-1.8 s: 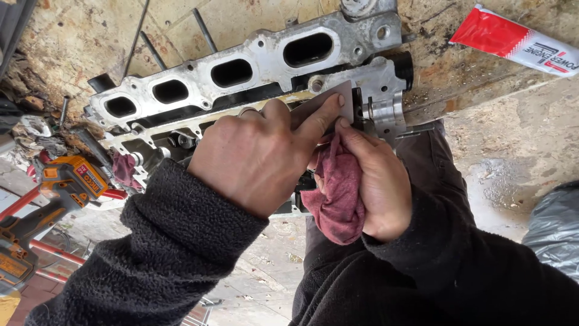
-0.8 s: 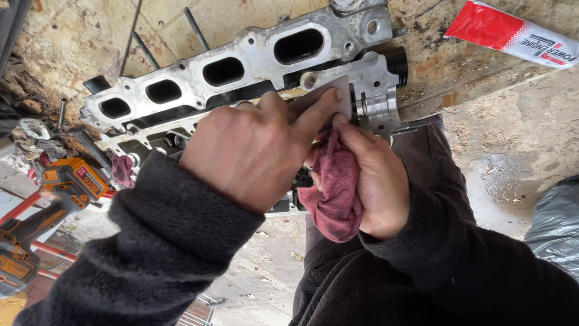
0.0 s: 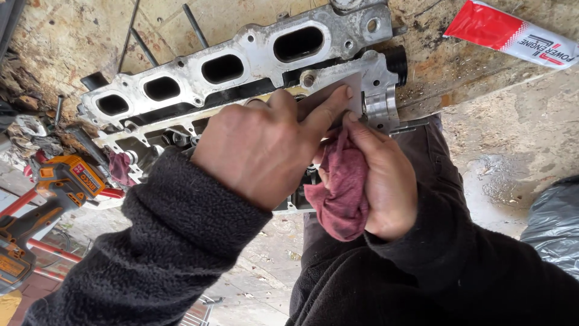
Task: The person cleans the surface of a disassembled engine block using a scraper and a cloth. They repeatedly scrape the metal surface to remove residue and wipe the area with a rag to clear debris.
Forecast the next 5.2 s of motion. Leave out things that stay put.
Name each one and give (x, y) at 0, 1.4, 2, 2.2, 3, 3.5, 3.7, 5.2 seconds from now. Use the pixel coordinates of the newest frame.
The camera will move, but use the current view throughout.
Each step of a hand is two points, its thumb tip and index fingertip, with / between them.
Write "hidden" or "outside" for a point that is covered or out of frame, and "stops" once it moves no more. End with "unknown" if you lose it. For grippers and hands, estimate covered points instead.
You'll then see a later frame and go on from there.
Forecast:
metal scraper with red and black handle: (324, 103) (254, 182) (281, 134) (285, 134) (300, 128) (300, 123) (301, 124) (297, 154)
maroon cloth rag: (341, 188) (365, 75) (335, 206) (337, 204) (333, 202) (335, 200) (336, 202) (334, 195)
left hand: (300, 121)/(340, 80) (267, 214)/(255, 161) (269, 156)/(288, 113) (272, 154)/(290, 112) (278, 147)/(300, 108) (274, 145)/(304, 103) (276, 145)/(304, 106) (309, 181)/(289, 142)
right hand: (354, 117)/(331, 138) (349, 125)/(333, 110) (322, 180)/(316, 147) (323, 174)/(314, 144) (321, 179)/(315, 148) (319, 182)/(315, 146) (319, 184)/(314, 148) (322, 165)/(324, 169)

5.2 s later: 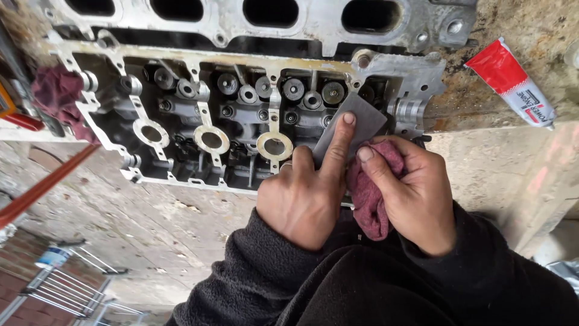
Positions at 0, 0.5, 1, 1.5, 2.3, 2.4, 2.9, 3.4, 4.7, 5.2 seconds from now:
maroon cloth rag: (369, 192) (369, 196) (374, 190) (382, 188) (385, 190) (389, 187) (387, 185) (387, 180) (385, 176) (385, 182)
left hand: (343, 171)/(346, 120) (332, 173)/(329, 120) (336, 176)/(329, 128) (341, 169)/(322, 122) (350, 169)/(326, 121) (349, 168)/(327, 116) (351, 168)/(330, 117) (351, 167)/(330, 117) (349, 164)/(334, 111) (353, 170)/(340, 118)
right hand: (364, 156)/(361, 160) (358, 152)/(360, 163) (357, 150)/(358, 164) (362, 145)/(360, 162) (367, 141)/(369, 161) (369, 143)/(369, 160) (372, 141)/(372, 160) (369, 136)/(369, 154) (371, 129)/(373, 150) (369, 133)/(360, 127)

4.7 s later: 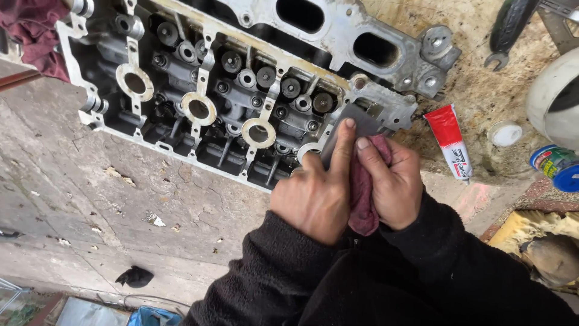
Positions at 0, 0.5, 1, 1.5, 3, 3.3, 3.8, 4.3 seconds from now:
left hand: (339, 168)/(344, 116) (340, 174)/(346, 125) (345, 173)/(342, 120) (342, 172)/(338, 116) (344, 170)/(341, 117) (343, 164)/(349, 111) (342, 164)/(343, 111) (347, 179)/(325, 116)
right hand: (363, 144)/(359, 163) (364, 146)/(356, 139) (361, 146)/(358, 153) (363, 144)/(358, 158) (364, 146)/(362, 161) (365, 146)/(364, 166) (362, 141)/(356, 153) (361, 141)/(358, 157)

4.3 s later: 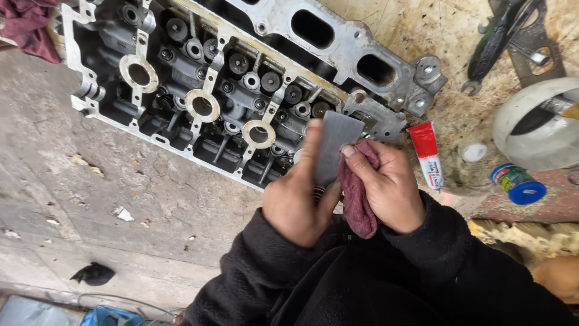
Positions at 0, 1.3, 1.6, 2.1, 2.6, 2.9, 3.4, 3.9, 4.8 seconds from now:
metal scraper with red and black handle: (335, 152) (411, 206) (324, 171) (331, 153) (330, 152) (332, 147) (333, 151) stops
maroon cloth rag: (358, 192) (455, 185) (431, 200) (387, 235) (389, 232) (398, 232) (393, 238) (390, 241) (385, 246)
left hand: (337, 186)/(321, 125) (406, 220)/(399, 209) (326, 150)/(330, 146) (310, 126)/(314, 125) (310, 125)/(313, 118) stops
right hand: (350, 151)/(346, 166) (441, 183)/(434, 164) (425, 177)/(417, 179) (366, 210)/(365, 215) (366, 213)/(370, 218) (375, 210)/(378, 213) (370, 213)/(371, 218) (366, 211)/(368, 219) (364, 217)/(367, 226)

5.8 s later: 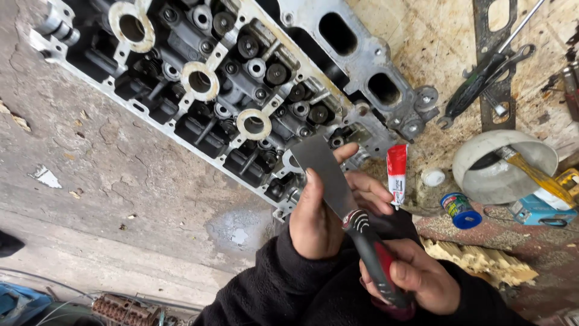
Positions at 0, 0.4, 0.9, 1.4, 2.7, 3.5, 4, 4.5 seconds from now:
metal scraper with red and black handle: (345, 208) (347, 185) (349, 178) (351, 177) (350, 171) (347, 167) stops
maroon cloth rag: (394, 306) (397, 238) (387, 239) (390, 240) (390, 239) (392, 234) (392, 235) (387, 234)
left hand: (312, 164)/(351, 142) (342, 154)/(342, 149) (344, 140)/(347, 136) (342, 136)/(343, 133) (340, 133)/(343, 132) stops
right hand: (400, 271)/(371, 283) (376, 252)/(368, 210) (366, 243)/(363, 205) (368, 241)/(365, 202) (366, 237)/(362, 198) (369, 235)/(361, 203) (369, 237)/(364, 205) (363, 235)/(362, 201)

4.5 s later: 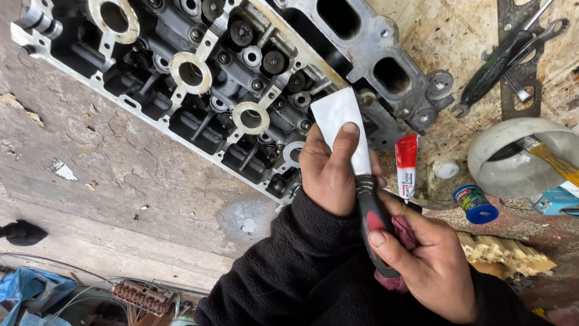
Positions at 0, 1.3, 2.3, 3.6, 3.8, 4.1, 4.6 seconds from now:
metal scraper with red and black handle: (359, 165) (356, 157) (359, 157) (361, 159) (355, 153) (357, 154) (355, 148)
maroon cloth rag: (403, 237) (408, 227) (411, 226) (412, 228) (409, 224) (413, 222) (417, 217)
left hand: (350, 130)/(354, 128) (345, 118)/(348, 117) (343, 112)/(346, 110) (346, 114)/(348, 114) (344, 115)/(347, 115) (342, 110)/(347, 109) (340, 109)/(345, 108)
right hand: (377, 238)/(375, 201) (380, 228)/(373, 192) (384, 227)/(379, 188) (385, 229)/(379, 191) (381, 223)/(373, 184) (384, 224)/(376, 187) (388, 221)/(376, 186)

